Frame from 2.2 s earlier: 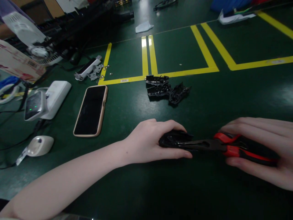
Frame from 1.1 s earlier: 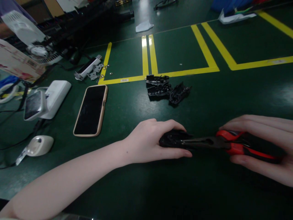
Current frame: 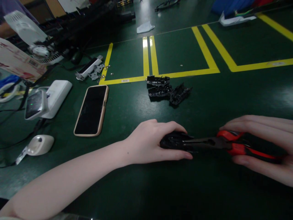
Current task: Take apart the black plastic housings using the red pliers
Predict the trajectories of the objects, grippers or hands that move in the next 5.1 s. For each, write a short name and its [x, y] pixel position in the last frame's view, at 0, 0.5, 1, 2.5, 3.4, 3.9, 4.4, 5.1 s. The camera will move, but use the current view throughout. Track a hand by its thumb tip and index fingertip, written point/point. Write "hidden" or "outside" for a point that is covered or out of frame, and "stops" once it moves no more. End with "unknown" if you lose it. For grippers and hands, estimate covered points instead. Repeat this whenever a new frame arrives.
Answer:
red-handled needle-nose pliers: [229, 143] [232, 143] [230, 145] [226, 146] [224, 147] [228, 146] [226, 142] [229, 142]
left hand: [193, 161]/[187, 138] [194, 162]/[187, 137] [195, 162]/[188, 137] [193, 163]/[188, 138] [193, 163]/[188, 138] [195, 161]/[188, 137] [194, 156]/[187, 132] [193, 155]/[187, 130]

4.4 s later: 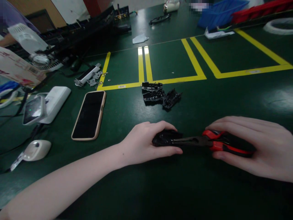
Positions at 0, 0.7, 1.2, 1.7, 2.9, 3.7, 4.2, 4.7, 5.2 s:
red-handled needle-nose pliers: [212, 141] [213, 141] [215, 141] [216, 140] [214, 142] [211, 141] [219, 139] [216, 139] [215, 141]
right hand: [213, 152]/[209, 130] [215, 152]/[212, 131] [217, 152]/[213, 130] [220, 152]/[215, 129] [218, 153]/[213, 129] [213, 152]/[209, 130] [219, 148]/[216, 127] [218, 149]/[215, 127] [219, 150]/[214, 128]

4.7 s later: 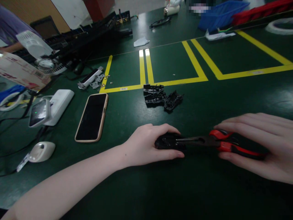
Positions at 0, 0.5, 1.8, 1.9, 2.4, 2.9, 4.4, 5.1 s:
black plastic housing: [169, 142] [170, 141] [170, 141] [170, 141] [171, 142] [170, 139] [170, 135] [169, 138]
left hand: [185, 158]/[181, 136] [186, 158]/[182, 136] [185, 159]/[182, 135] [185, 158]/[182, 135] [185, 158]/[182, 136] [183, 153]/[181, 130] [180, 148]/[181, 124] [181, 152]/[182, 130]
right hand: [221, 151]/[218, 129] [222, 153]/[216, 130] [226, 156]/[223, 131] [226, 156]/[223, 131] [221, 155]/[217, 132] [225, 153]/[225, 129] [221, 150]/[220, 128] [224, 149]/[223, 127]

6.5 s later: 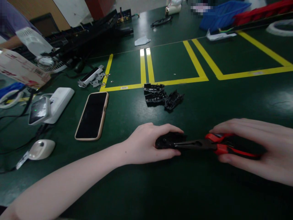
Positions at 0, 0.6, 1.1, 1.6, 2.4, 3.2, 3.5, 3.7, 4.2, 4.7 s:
red-handled needle-nose pliers: [215, 144] [215, 144] [215, 145] [215, 145] [211, 148] [217, 152] [213, 152] [217, 151] [216, 152] [213, 152]
black plastic housing: [171, 141] [170, 142] [170, 141] [170, 141] [170, 144] [171, 152] stops
left hand: [181, 155]/[184, 133] [182, 156]/[185, 134] [181, 155]/[183, 134] [181, 155]/[183, 134] [184, 163]/[180, 141] [188, 173]/[178, 146] [187, 171]/[177, 146] [188, 173]/[178, 147] [188, 173]/[179, 147] [186, 170]/[178, 146]
right hand: [220, 155]/[213, 134] [219, 154]/[213, 134] [217, 158]/[212, 133] [219, 151]/[211, 134] [214, 153]/[206, 136] [220, 158]/[211, 138] [214, 156]/[206, 139] [219, 156]/[210, 138] [218, 157]/[210, 138] [213, 155]/[206, 139]

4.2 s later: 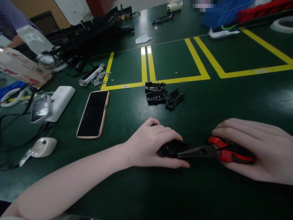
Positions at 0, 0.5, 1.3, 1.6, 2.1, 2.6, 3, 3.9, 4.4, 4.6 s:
red-handled needle-nose pliers: [218, 150] [215, 150] [221, 140] [231, 127] [261, 100] [227, 84] [212, 92] [194, 114] [250, 81] [234, 86]
black plastic housing: [174, 150] [174, 151] [172, 149] [172, 145] [173, 140] [173, 133] [171, 128] [165, 129] [168, 132] [168, 131]
left hand: [190, 170]/[181, 146] [188, 168]/[180, 145] [184, 163]/[184, 138] [181, 157]/[183, 130] [183, 150]/[181, 127] [178, 142]/[178, 122] [180, 141]/[179, 117] [177, 142]/[171, 117] [176, 137]/[179, 119] [174, 135]/[179, 121]
right hand: [220, 155]/[212, 136] [215, 154]/[208, 137] [219, 144]/[213, 126] [220, 129]/[219, 117] [229, 103]/[226, 103] [204, 92]/[200, 89] [196, 98]/[201, 99] [189, 115]/[188, 108] [258, 69]/[218, 82] [253, 63]/[213, 82]

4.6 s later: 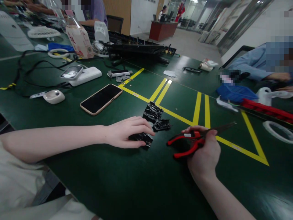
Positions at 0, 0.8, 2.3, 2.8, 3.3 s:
red-handled needle-nose pliers: [201, 137] [198, 139] [169, 147] [169, 144] [165, 136]
left hand: [144, 144]/[154, 136] [142, 146]/[153, 142] [140, 143]/[146, 133] [141, 150]/[146, 135] [144, 144]/[152, 131]
right hand: [215, 128]/[191, 128] [185, 133]/[186, 127] [161, 143]/[166, 140] [162, 140]/[167, 137] [162, 130]/[162, 127]

